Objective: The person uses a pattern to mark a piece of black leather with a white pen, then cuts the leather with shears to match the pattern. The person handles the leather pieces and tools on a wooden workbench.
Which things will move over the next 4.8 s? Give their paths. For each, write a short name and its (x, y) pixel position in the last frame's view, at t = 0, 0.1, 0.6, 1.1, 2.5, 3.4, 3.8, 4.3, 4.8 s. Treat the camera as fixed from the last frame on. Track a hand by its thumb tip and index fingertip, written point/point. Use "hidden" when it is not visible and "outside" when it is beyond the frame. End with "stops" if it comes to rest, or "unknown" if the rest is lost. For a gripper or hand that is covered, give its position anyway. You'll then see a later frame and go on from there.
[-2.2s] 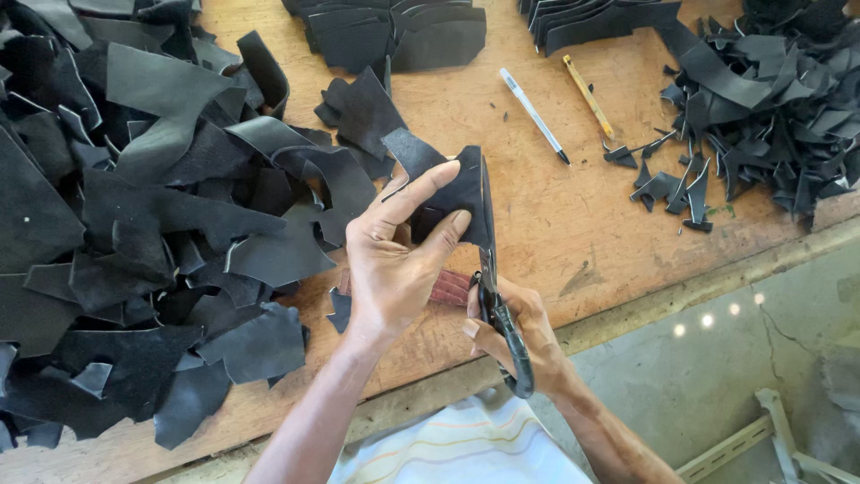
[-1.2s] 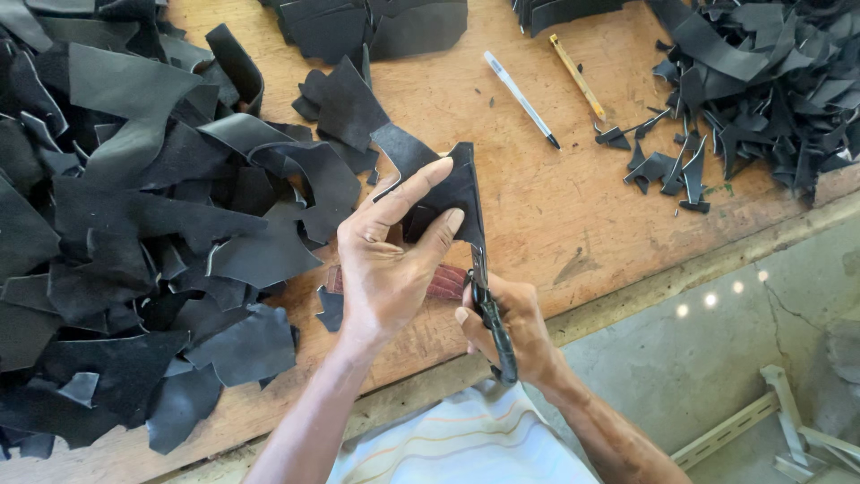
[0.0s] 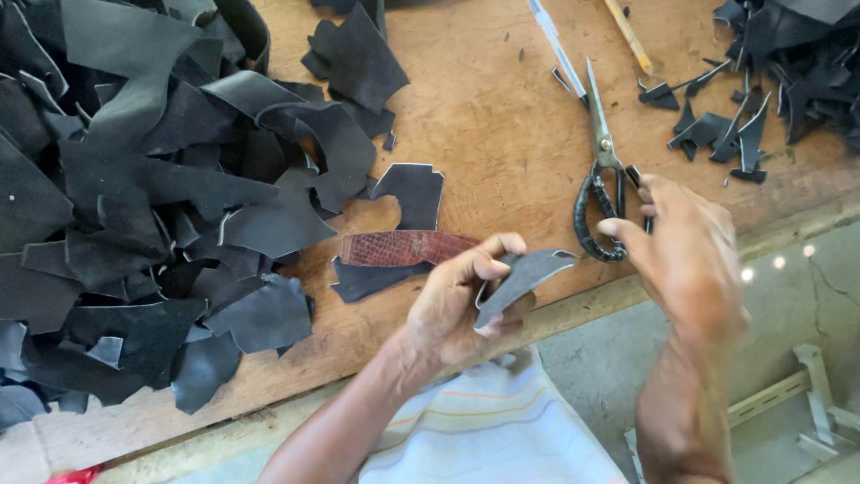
reddish-brown pattern strip: (419, 247) (419, 247) (419, 247) (424, 224) (417, 181) (406, 185) (409, 186) (417, 188) (417, 188)
star-shaped black leather piece: (521, 280) (515, 278) (552, 226) (503, 245) (463, 218) (454, 215) (454, 216) (456, 208) (458, 229)
left hand: (502, 267)/(520, 254) (497, 270)/(517, 259) (467, 257)/(445, 216) (416, 253)/(402, 217) (417, 253)/(422, 229) (409, 266)/(408, 227) (411, 258)/(412, 235) (423, 294)/(432, 245) (433, 293)/(435, 247)
right hand: (591, 225)/(629, 186) (573, 245)/(580, 195) (560, 207)/(566, 189) (496, 214)/(509, 193) (450, 262)/(447, 234) (436, 255)/(436, 234) (430, 255)/(436, 230) (450, 251)/(439, 218) (451, 257)/(443, 204)

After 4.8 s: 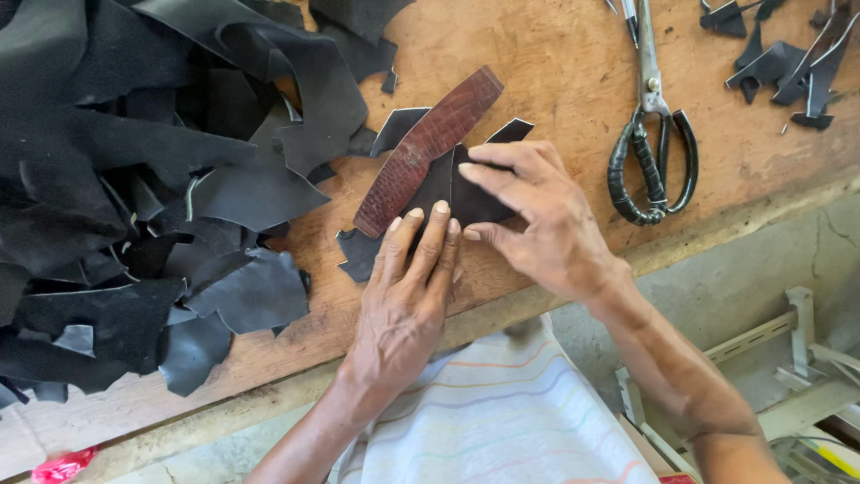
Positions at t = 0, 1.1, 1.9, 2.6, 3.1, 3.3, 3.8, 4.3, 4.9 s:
reddish-brown pattern strip: (423, 147) (423, 147) (423, 147) (435, 205) (432, 206) (431, 210) (424, 212) (420, 214) (417, 217)
star-shaped black leather piece: (478, 196) (477, 195) (485, 215) stops
hook-shaped black leather piece: (433, 186) (421, 154) stops
left hand: (450, 277)/(453, 222) (410, 251)/(461, 206) (482, 265)/(473, 207) (480, 281)/(449, 220) (472, 294)/(448, 238) (467, 298)/(445, 240) (347, 289)/(332, 256) (406, 323)/(382, 274) (414, 331)/(373, 285)
right hand: (472, 236)/(465, 172) (480, 229)/(475, 163) (510, 147)/(489, 116) (473, 190)/(468, 168) (457, 199)/(467, 177) (455, 201)/(458, 175) (448, 206)/(429, 183) (434, 212)/(417, 189) (426, 215)/(412, 192)

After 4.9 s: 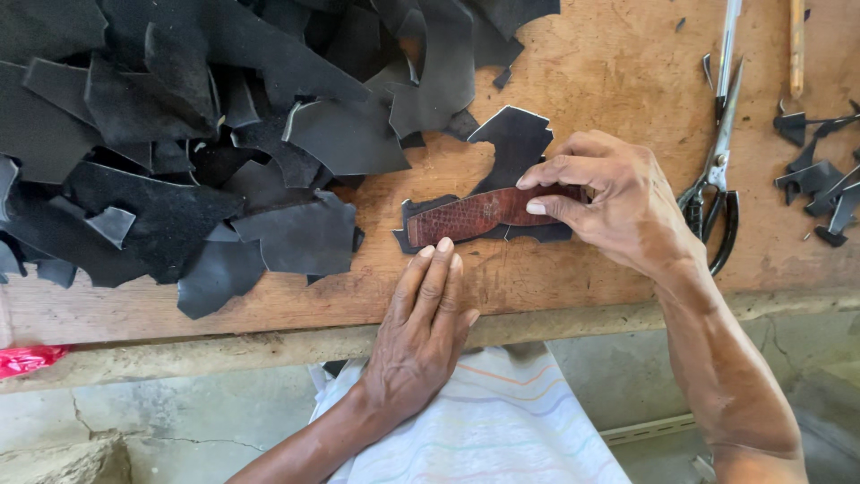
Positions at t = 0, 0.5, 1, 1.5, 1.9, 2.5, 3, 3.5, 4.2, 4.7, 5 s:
reddish-brown pattern strip: (494, 210) (493, 211) (494, 210) (499, 209) (499, 208) (499, 209) (512, 205) (544, 192) (544, 200) (536, 196) (547, 198)
star-shaped black leather piece: (537, 233) (537, 233) (537, 233) (537, 233) (537, 233) (537, 233) (537, 233) (537, 233) (562, 192) (560, 182) (729, 168)
left hand: (472, 315)/(451, 259) (466, 316)/(447, 261) (464, 315)/(445, 259) (458, 314)/(472, 280) (443, 298)/(457, 268) (449, 305)/(462, 270) (535, 275)/(532, 207) (529, 266)/(567, 195) (535, 259)/(570, 204) (522, 263)/(559, 205) (510, 254)/(549, 201)
right hand: (531, 207)/(527, 181) (527, 207)/(525, 184) (528, 210)/(524, 183) (533, 207)/(530, 182) (537, 207)/(533, 180) (534, 210)/(532, 181) (576, 188)/(563, 170) (660, 220)/(658, 190) (610, 248)/(628, 207) (634, 197)/(627, 192) (794, 158)/(786, 161)

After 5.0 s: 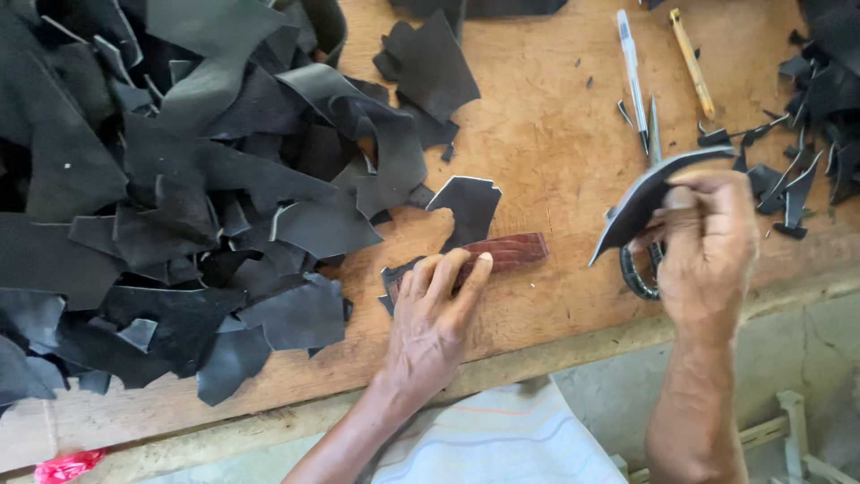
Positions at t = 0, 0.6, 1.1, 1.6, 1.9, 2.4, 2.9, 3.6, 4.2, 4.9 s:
reddish-brown pattern strip: (486, 253) (457, 259) (471, 262) (492, 255) (503, 255) (507, 256) (503, 256) (511, 251) (514, 249) (518, 239)
star-shaped black leather piece: (648, 196) (261, 139) stops
angular black leather scrap: (433, 70) (433, 70) (433, 70) (597, 191) (612, 183) (599, 218) (546, 241) (537, 249) (525, 256) (514, 250)
left hand: (466, 305)/(485, 257) (446, 306)/(459, 262) (465, 308)/(474, 267) (488, 297)/(492, 259) (498, 293)/(492, 247) (502, 286)/(489, 230) (489, 291)/(482, 235) (497, 286)/(491, 235) (501, 281)/(502, 237) (500, 267)/(517, 241)
right hand: (672, 190)/(671, 192) (462, 118)/(405, 64) (452, 92)/(474, 35) (631, 135)/(602, 117) (619, 234)/(663, 152) (635, 241)/(623, 186) (578, 289)/(593, 194) (588, 274)/(609, 202) (580, 276)/(603, 200) (578, 260)/(601, 195)

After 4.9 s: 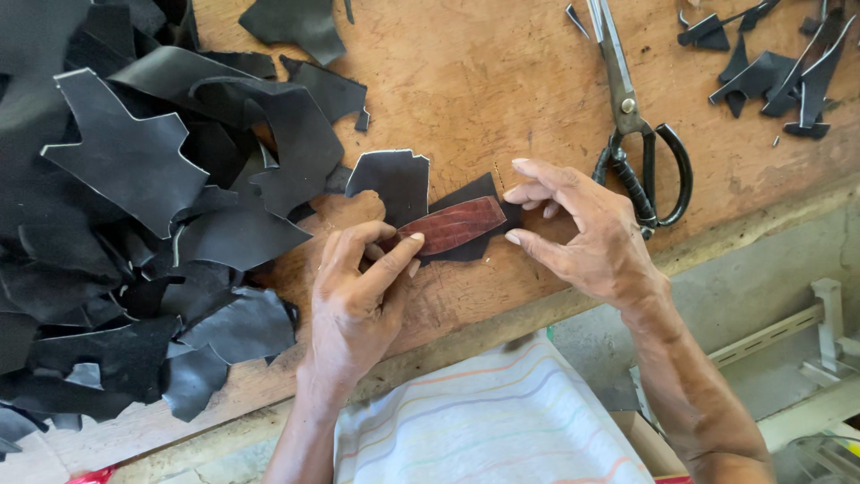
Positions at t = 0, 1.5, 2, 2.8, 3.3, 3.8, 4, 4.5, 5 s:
reddish-brown pattern strip: (427, 233) (430, 230) (430, 230) (357, 281) (348, 284) (353, 280) (354, 279) (353, 283) (366, 274)
angular black leather scrap: (477, 208) (472, 204) (463, 232) stops
left hand: (414, 267)/(421, 238) (416, 269)/(428, 234) (418, 271)/(429, 233) (289, 346)/(274, 325) (301, 346)/(255, 317) (311, 336)/(281, 315) (295, 339)/(281, 316) (271, 363)/(270, 324) (362, 347)/(375, 276)
right hand: (512, 237)/(522, 159) (513, 231)/(530, 147) (508, 238)/(522, 144) (389, 285)/(355, 275) (375, 287)/(346, 278) (381, 287)/(350, 272) (385, 290)/(354, 272) (396, 278)/(355, 277) (430, 250)/(385, 264)

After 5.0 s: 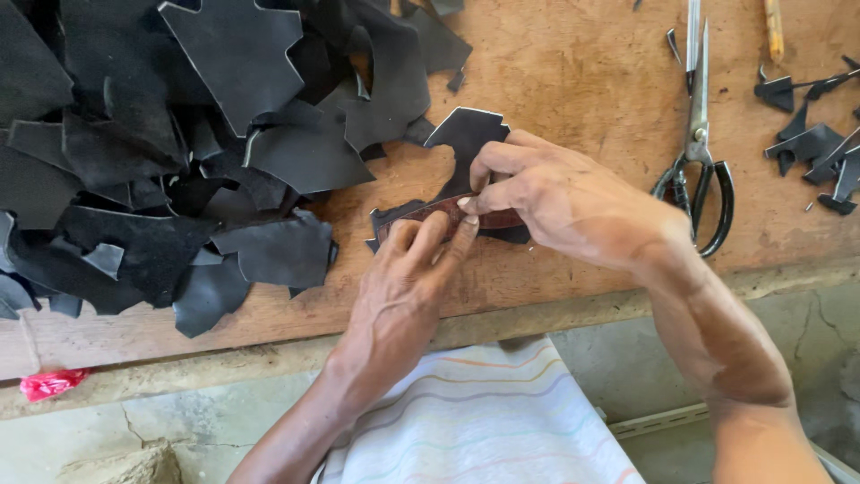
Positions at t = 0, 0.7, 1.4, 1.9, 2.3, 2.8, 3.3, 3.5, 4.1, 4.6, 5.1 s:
white pen: (692, 40) (692, 40) (692, 40) (629, 62) (559, 86) (417, 189) (400, 210) (404, 200) (402, 211) (423, 189) (427, 201)
reddish-brown pattern strip: (454, 214) (488, 199) (490, 203) (478, 211) (453, 216) (413, 247) (513, 211) (510, 214) (513, 211) (512, 213) (410, 247)
left hand: (428, 286)/(468, 216) (517, 274)/(529, 202) (532, 289)/(530, 213) (526, 298)/(516, 216) (510, 303)/(490, 223) (488, 315)/(476, 255) (486, 313)/(478, 263) (477, 311)/(474, 258) (471, 323)/(477, 266) (470, 320)/(482, 263) (470, 316)/(478, 253)
right hand: (521, 207)/(473, 210) (651, 153)/(637, 130) (674, 111)/(677, 99) unknown

